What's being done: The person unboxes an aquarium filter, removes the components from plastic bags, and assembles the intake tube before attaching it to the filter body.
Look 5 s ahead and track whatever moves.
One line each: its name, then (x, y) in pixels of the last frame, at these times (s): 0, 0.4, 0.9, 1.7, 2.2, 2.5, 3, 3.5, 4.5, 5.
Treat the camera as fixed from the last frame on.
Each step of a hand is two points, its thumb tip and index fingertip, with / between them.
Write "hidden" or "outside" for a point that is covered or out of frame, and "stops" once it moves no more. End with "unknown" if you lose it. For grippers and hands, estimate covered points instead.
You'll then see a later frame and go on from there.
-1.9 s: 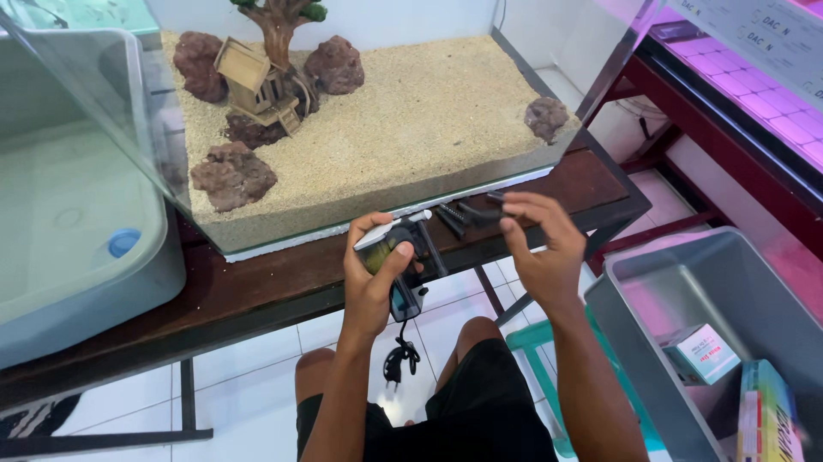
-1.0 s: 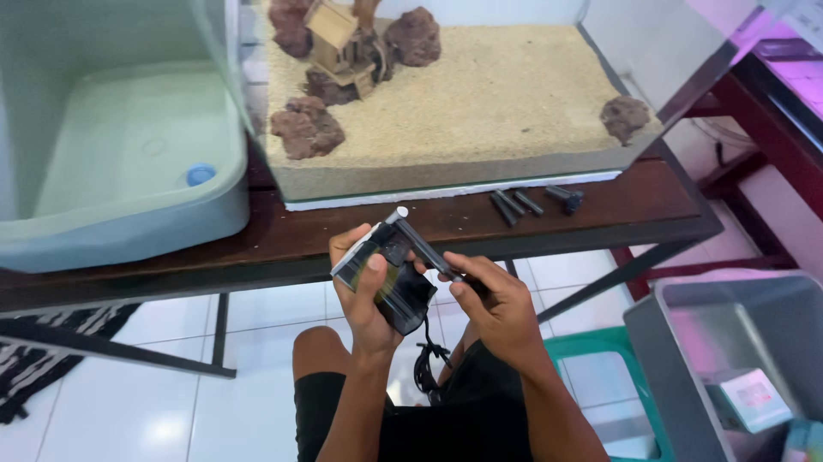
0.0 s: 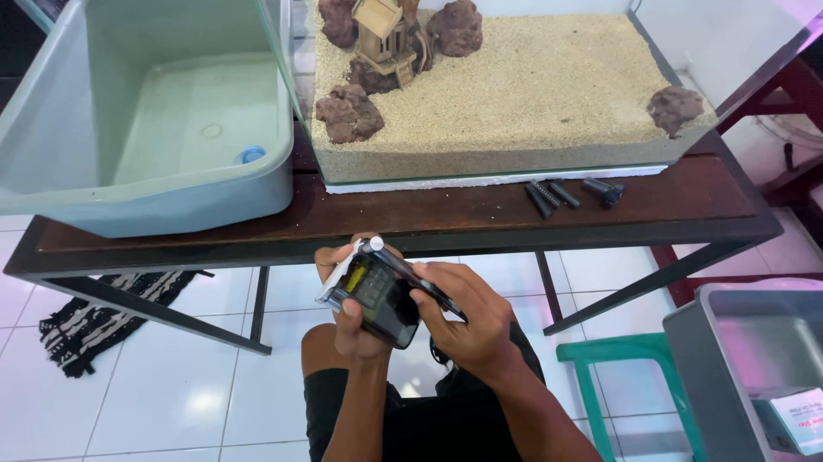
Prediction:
dark translucent aquarium filter body with cord: (378, 299) (385, 299) (374, 291) (378, 278) (371, 272) (368, 270) (371, 287) (343, 311) (301, 351) (354, 326)
gray intake tube with T-connector: (441, 299) (448, 297) (430, 308) (420, 274) (412, 274) (410, 267) (433, 274) (412, 285) (362, 326) (401, 298)
white filter lid: (338, 273) (347, 272) (347, 258) (360, 244) (359, 238) (348, 247) (328, 265) (293, 292) (251, 342) (307, 320)
yellow filter sponge: (356, 278) (368, 282) (371, 282) (373, 267) (367, 259) (364, 257) (362, 288) (325, 301) (271, 347) (326, 326)
left hand: (342, 300)/(344, 254) (352, 301)/(353, 258) (337, 277)/(360, 246) (342, 256)/(372, 238) (338, 242)/(377, 231) (337, 241)/(378, 229) (339, 268)/(336, 236) (308, 301)/(297, 261) (275, 350)/(255, 314) (337, 330)/(307, 295)
right hand: (412, 287)/(415, 266) (422, 286)/(425, 272) (407, 307)/(425, 294) (411, 274)/(441, 299) (390, 273)/(420, 281) (386, 291)/(427, 278) (420, 276)/(418, 236) (408, 284)/(386, 276) (332, 339)/(319, 300) (387, 292)/(383, 275)

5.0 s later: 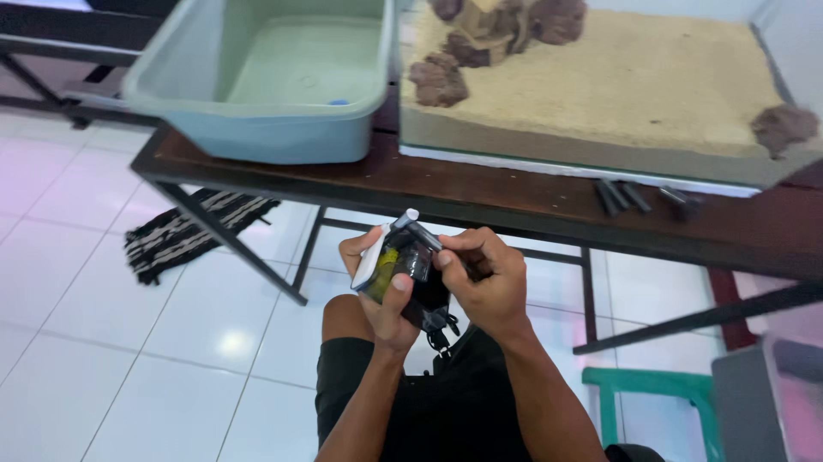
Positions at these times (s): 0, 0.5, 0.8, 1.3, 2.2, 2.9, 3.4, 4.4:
dark translucent aquarium filter body with cord: (409, 276) (462, 261) (482, 261) (499, 252) (510, 231) (500, 227) (497, 228) (481, 233)
gray intake tube with T-connector: (457, 261) (521, 257) (543, 261) (558, 259) (574, 246) (564, 243) (561, 242) (543, 240)
gray elbow tube: (635, 196) (635, 196) (635, 196) (635, 196) hidden hidden (601, 241) (563, 233)
white filter lid: (369, 261) (428, 234) (453, 234) (472, 222) (480, 205) (476, 201) (472, 200) (454, 210)
yellow filter sponge: (385, 269) (443, 243) (465, 243) (484, 233) (489, 217) (482, 218) (474, 217) (462, 223)
left hand: (394, 275)/(372, 240) (448, 251)/(439, 218) (469, 254)/(460, 224) (489, 241)/(480, 217) (508, 212)/(490, 197) (504, 206)/(486, 193) (500, 205)/(482, 190) (489, 216)/(465, 196)
right hand: (445, 252)/(444, 237) (509, 249)/(507, 229) (526, 252)/(532, 236) (546, 246)/(548, 237) (636, 211)/(631, 198) (646, 210)/(646, 192) (601, 251)/(611, 225) (568, 246)/(576, 230)

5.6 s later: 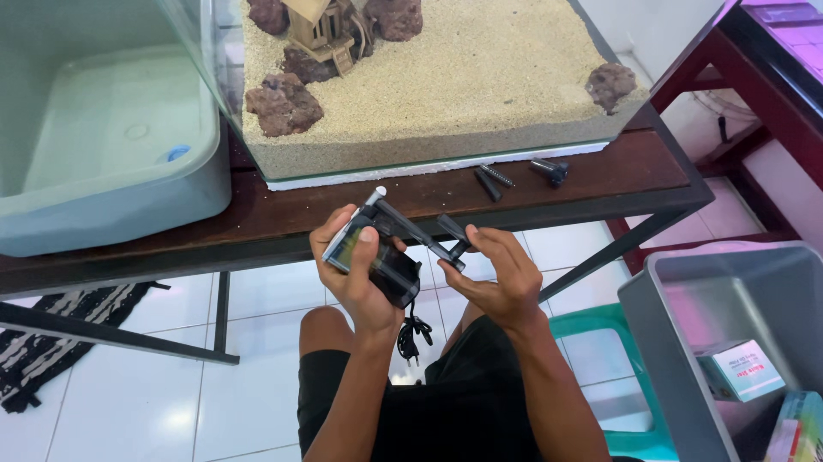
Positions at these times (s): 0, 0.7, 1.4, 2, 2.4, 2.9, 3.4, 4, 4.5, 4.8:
dark translucent aquarium filter body with cord: (377, 258) (379, 250) (367, 250) (352, 257) (353, 259) (359, 270) (364, 275) (367, 284) (367, 286) (372, 289)
gray intake tube with T-connector: (440, 250) (441, 240) (432, 237) (421, 237) (423, 242) (431, 253) (436, 255) (444, 267) (447, 274) (450, 275)
gray elbow tube: (454, 231) (451, 219) (440, 213) (431, 214) (433, 218) (441, 230) (446, 233) (455, 249) (457, 255) (463, 257)
straight gray extension tube: (487, 185) (490, 192) (473, 203) (465, 263) (467, 265) (469, 273) (477, 275) (483, 290) stops
white filter lid: (341, 236) (341, 230) (328, 235) (308, 237) (308, 241) (314, 252) (319, 259) (320, 266) (320, 270) (326, 271)
yellow filter sponge: (350, 249) (350, 244) (339, 247) (342, 251) (343, 257) (349, 268) (353, 273) (343, 259) (344, 262) (350, 265)
left hand: (366, 231)/(349, 222) (368, 224)/(349, 218) (349, 229)/(332, 220) (326, 227)/(317, 214) (329, 235)/(318, 222) (333, 250)/(323, 233) (334, 261)/(320, 240) (338, 275)/(323, 250) (340, 283)/(325, 254) (348, 285)/(333, 257)
right hand: (441, 259)/(468, 228) (486, 211)/(492, 193) (478, 213)/(482, 202) (469, 267)/(469, 253) (469, 271)/(472, 258) (485, 270)/(460, 236) (451, 275)/(453, 256) (451, 286)/(461, 259) (456, 293)/(461, 293) (463, 288)/(478, 308)

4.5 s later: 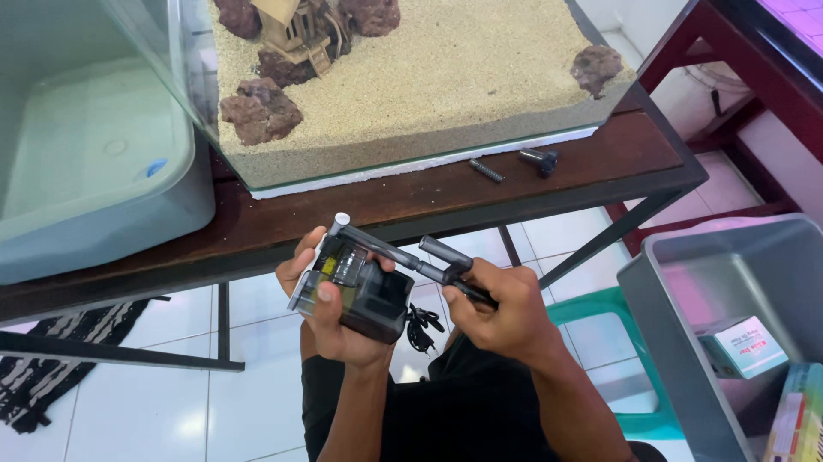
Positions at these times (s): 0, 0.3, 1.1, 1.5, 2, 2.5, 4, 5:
dark translucent aquarium filter body with cord: (355, 291) (360, 294) (369, 278) (362, 259) (357, 258) (320, 265) (320, 291) (318, 312)
gray intake tube with T-connector: (436, 273) (440, 273) (437, 252) (425, 230) (419, 229) (388, 232) (390, 262) (386, 283)
gray elbow tube: (446, 253) (453, 254) (447, 229) (429, 205) (422, 202) (383, 202) (387, 236) (385, 254)
straight gray extension tube: (476, 294) (475, 291) (472, 267) (468, 242) (464, 241) (435, 240) (431, 274) (424, 293)
slotted gray strainer tube: (486, 171) (486, 171) (486, 171) (486, 171) (479, 175) (470, 245) (465, 286) (456, 301)
white filter lid: (305, 278) (311, 279) (323, 265) (317, 250) (312, 250) (266, 262) (269, 291) (263, 314)
yellow filter sponge: (329, 268) (336, 271) (356, 275) (357, 257) (351, 254) (311, 262) (313, 288) (309, 309)
left hand: (326, 290)/(310, 262) (334, 292)/(318, 264) (341, 260)/(326, 248) (333, 238)/(318, 229) (328, 238)/(312, 231) (282, 246)/(283, 230) (285, 277)/(279, 261) (283, 295)/(276, 284)
right hand: (448, 291)/(453, 290) (454, 286)/(472, 304) (452, 261)/(459, 267) (493, 199)/(464, 206) (477, 183)/(472, 166) (476, 247)/(461, 234) (432, 280)/(432, 267) (445, 298)/(441, 292)

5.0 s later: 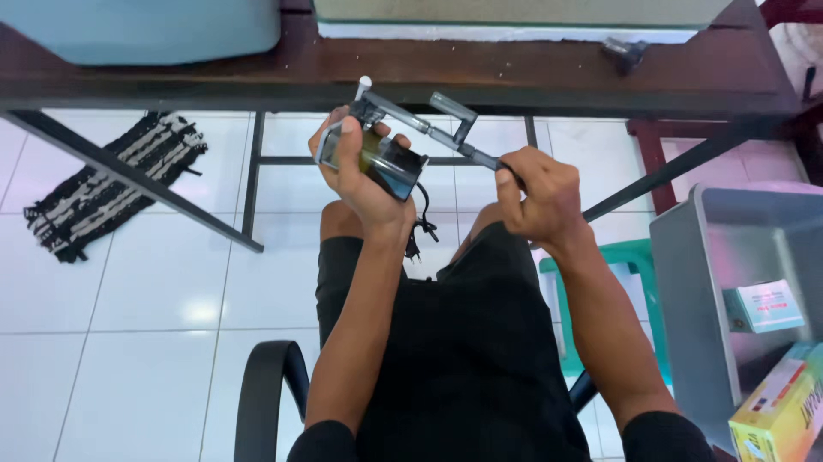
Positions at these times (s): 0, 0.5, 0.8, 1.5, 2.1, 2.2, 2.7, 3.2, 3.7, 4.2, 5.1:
dark translucent aquarium filter body with cord: (375, 155) (372, 171) (375, 167) (477, 140) (480, 75) (472, 68) (440, 48) (420, 35) (400, 33) (397, 42) (441, 83)
gray intake tube with T-connector: (447, 140) (448, 152) (447, 151) (551, 141) (543, 108) (531, 108) (491, 89) (472, 67) (457, 59) (449, 58) hidden
gray elbow tube: (454, 109) (451, 119) (451, 118) (567, 114) (570, 96) (560, 101) (523, 87) (501, 68) (486, 60) (477, 59) hidden
straight gray extension tube: (482, 158) (486, 172) (489, 171) (579, 169) (552, 148) (536, 149) (490, 122) (470, 98) (458, 89) (447, 85) (455, 137)
slotted gray strainer tube: (512, 173) (525, 190) (529, 191) (615, 198) (570, 179) (548, 180) (492, 139) (472, 111) (461, 100) (449, 94) (444, 149)
dark round skimmer head: (624, 53) (624, 53) (624, 53) (625, 54) (597, 87) (601, 80) (551, 66) (498, 77) (482, 79) (482, 30) (503, 108)
white filter lid: (324, 142) (317, 158) (321, 155) (442, 112) (461, 31) (459, 22) (432, 6) outside (386, 0) (386, 14) (441, 53)
yellow filter sponge: (368, 150) (363, 164) (365, 162) (473, 133) (462, 52) (458, 44) (427, 33) (405, 25) (388, 33) (384, 46) (425, 97)
left hand: (348, 125)/(340, 117) (343, 140)/(334, 134) (347, 136)/(341, 131) (473, 103)/(456, 95) (499, 33)/(479, 19) (500, 34)/(480, 16) (479, 29)/(461, 5) (460, 19)/outside (442, 20)/outside (440, 36)/outside (473, 112)/outside
right hand: (502, 169)/(496, 168) (506, 179)/(505, 177) (604, 80)/(594, 74) (615, 63)/(615, 59) (595, 110)/(609, 66) (589, 103)/(605, 57) (545, 82)/(539, 39) (496, 117)/(492, 36) (511, 102)/(482, 72) (566, 82)/(506, 79) (479, 67)/(455, 39)

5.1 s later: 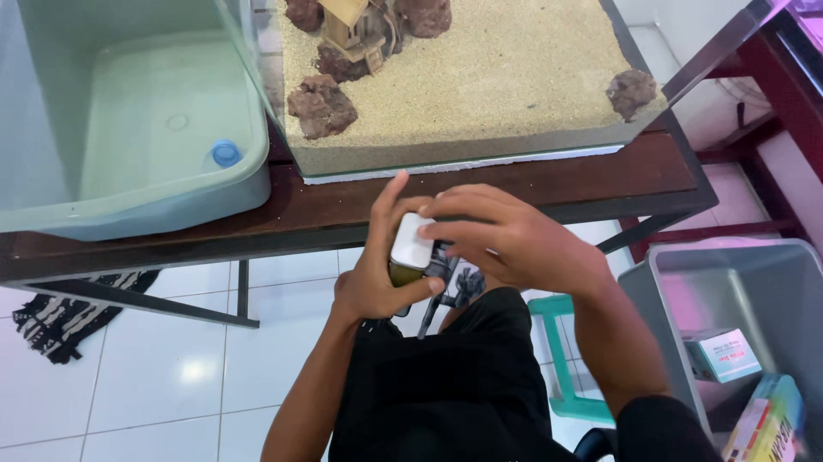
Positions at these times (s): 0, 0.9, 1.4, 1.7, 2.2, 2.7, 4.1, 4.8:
dark translucent aquarium filter body with cord: (415, 261) (439, 276) (440, 279) (436, 282) (440, 293) (436, 294) (438, 282) (442, 283)
dark round skimmer head: (468, 281) (476, 295) (473, 301) (476, 301) (481, 302) hidden hidden (474, 299)
white filter lid: (413, 240) (502, 232) (483, 273) (476, 277) (537, 253) (518, 281) (501, 288) (500, 283)
yellow filter sponge: (404, 273) (433, 279) (437, 284) (438, 287) (502, 264) (478, 295) (439, 288) (440, 289)
left hand: (445, 282)/(400, 174) (461, 319)/(433, 205) (456, 318)/(437, 210) (459, 322)/(438, 209) (465, 334)/(437, 230) (468, 336)/(431, 236) (467, 329)/(433, 283) (465, 328)/(429, 267)
right hand: (444, 251)/(423, 235) (516, 240)/(474, 237) (451, 275)/(446, 282) (445, 280)/(451, 278) (515, 262)/(500, 248) (492, 288)/(488, 282) (477, 282)/(454, 298) (497, 293)/(472, 270)

